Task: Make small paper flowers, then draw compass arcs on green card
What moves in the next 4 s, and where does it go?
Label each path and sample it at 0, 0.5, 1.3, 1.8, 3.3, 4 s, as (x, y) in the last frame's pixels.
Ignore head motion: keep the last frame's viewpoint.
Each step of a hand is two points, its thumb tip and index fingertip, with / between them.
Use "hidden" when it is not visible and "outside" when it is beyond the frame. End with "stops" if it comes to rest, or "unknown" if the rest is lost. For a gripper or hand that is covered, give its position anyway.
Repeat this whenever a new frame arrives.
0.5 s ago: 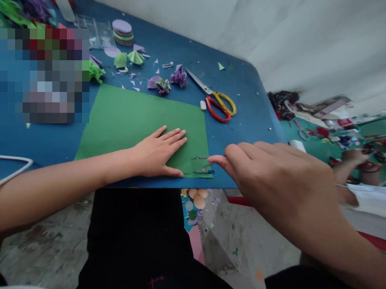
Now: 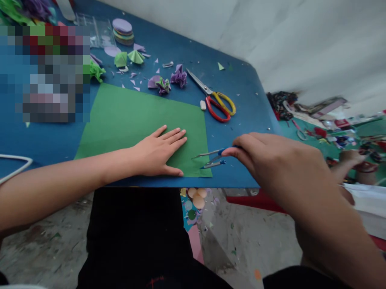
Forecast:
blue and silver drawing compass: (212, 157) (198, 162) (206, 145) (208, 119) (205, 128) (202, 130)
right hand: (227, 147)/(239, 154) (229, 157)/(212, 165) (222, 139)/(218, 140) (223, 107)/(215, 106) (220, 121)/(211, 120) (215, 127)/(204, 129)

